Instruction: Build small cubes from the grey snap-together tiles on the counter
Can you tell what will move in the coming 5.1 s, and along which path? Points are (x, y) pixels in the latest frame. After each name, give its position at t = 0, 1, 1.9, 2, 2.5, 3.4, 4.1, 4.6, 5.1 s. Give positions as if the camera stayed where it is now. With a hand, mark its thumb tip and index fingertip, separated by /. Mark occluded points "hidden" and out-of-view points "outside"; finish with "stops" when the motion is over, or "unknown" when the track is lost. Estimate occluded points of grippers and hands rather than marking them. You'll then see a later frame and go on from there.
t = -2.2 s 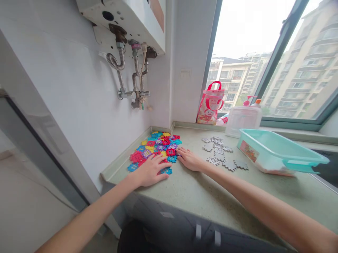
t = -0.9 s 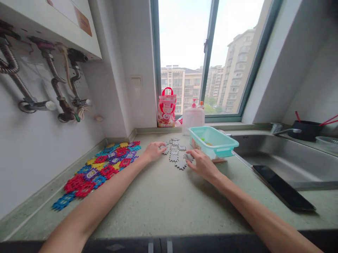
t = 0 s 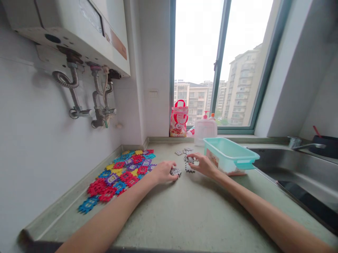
large stack of grey tiles: hidden (174, 154) (173, 174) (174, 175) (175, 176) (179, 178) stops
bunch of grey tiles: (190, 164) (190, 179) (187, 169) (188, 171) (189, 173) hidden hidden hidden hidden
left hand: (178, 178)/(178, 169) (176, 156)/(171, 153) (173, 179)/(172, 174) (174, 181)/(174, 175) (175, 183)/(175, 167) (180, 186)/(179, 162) stops
right hand: (192, 165)/(188, 159) (192, 186)/(184, 178) (188, 170)/(183, 165) (188, 172)/(184, 167) (188, 179)/(184, 170) (183, 184)/(175, 171) (190, 169)/(186, 163) (186, 172)/(181, 165) (195, 162)/(195, 152)

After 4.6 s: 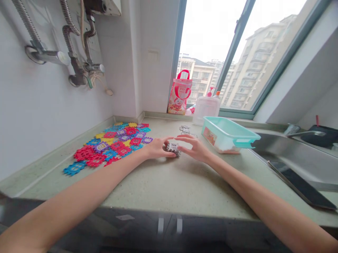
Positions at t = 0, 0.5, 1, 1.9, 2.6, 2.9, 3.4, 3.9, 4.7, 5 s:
large stack of grey tiles: (173, 148) (172, 148) (171, 145) stops
small stack of grey tiles: hidden (187, 133) (186, 133) (183, 143) stops
left hand: (176, 155)/(175, 137) (174, 156)/(174, 137) (173, 153)/(172, 136) (171, 150)/(168, 133) (170, 150)/(169, 134) stops
right hand: (180, 144)/(176, 138) (190, 137)/(191, 128) (187, 134)/(185, 129) (187, 134)/(185, 129) (184, 135)/(185, 134) (185, 142)/(183, 140) (195, 148)/(195, 146) (186, 140)/(187, 139) (179, 127)/(180, 126) (186, 135)/(183, 134)

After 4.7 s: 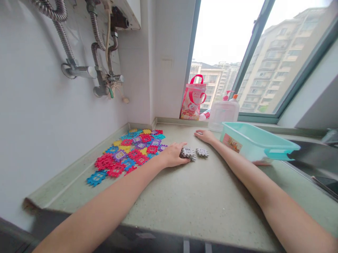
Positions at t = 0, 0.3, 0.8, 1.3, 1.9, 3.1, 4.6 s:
grey snap-together tile: (199, 132) (206, 139) (226, 159) (226, 161) hidden hidden hidden
right hand: (194, 135)/(195, 134) (204, 144)/(201, 143) (226, 158)/(220, 153) (225, 163)/(222, 157) (210, 150)/(206, 143) (198, 147)/(194, 149) (213, 148)/(204, 145)

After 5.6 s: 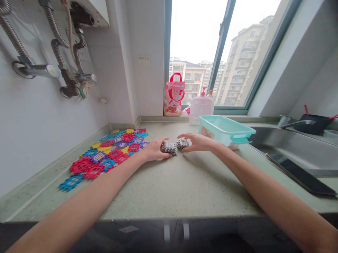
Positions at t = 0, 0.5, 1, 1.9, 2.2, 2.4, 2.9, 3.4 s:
large stack of grey tiles: (169, 148) (169, 149) (169, 148) (168, 148) (169, 152) (173, 149) (226, 121) hidden
small stack of grey tiles: (183, 144) (181, 144) (225, 120) hidden hidden hidden hidden hidden
left hand: (171, 157)/(170, 139) (168, 161)/(169, 137) (167, 161)/(168, 137) (167, 150)/(165, 123) (168, 146)/(166, 137) (165, 141)/(164, 135) (165, 140)/(162, 135) (167, 144)/(163, 141)
right hand: (184, 150)/(178, 139) (183, 149)/(178, 145) (221, 124)/(221, 123) (170, 158)/(159, 145) (174, 157)/(166, 156) (178, 153)/(169, 152) (219, 126)/(214, 123) (204, 122)/(201, 118)

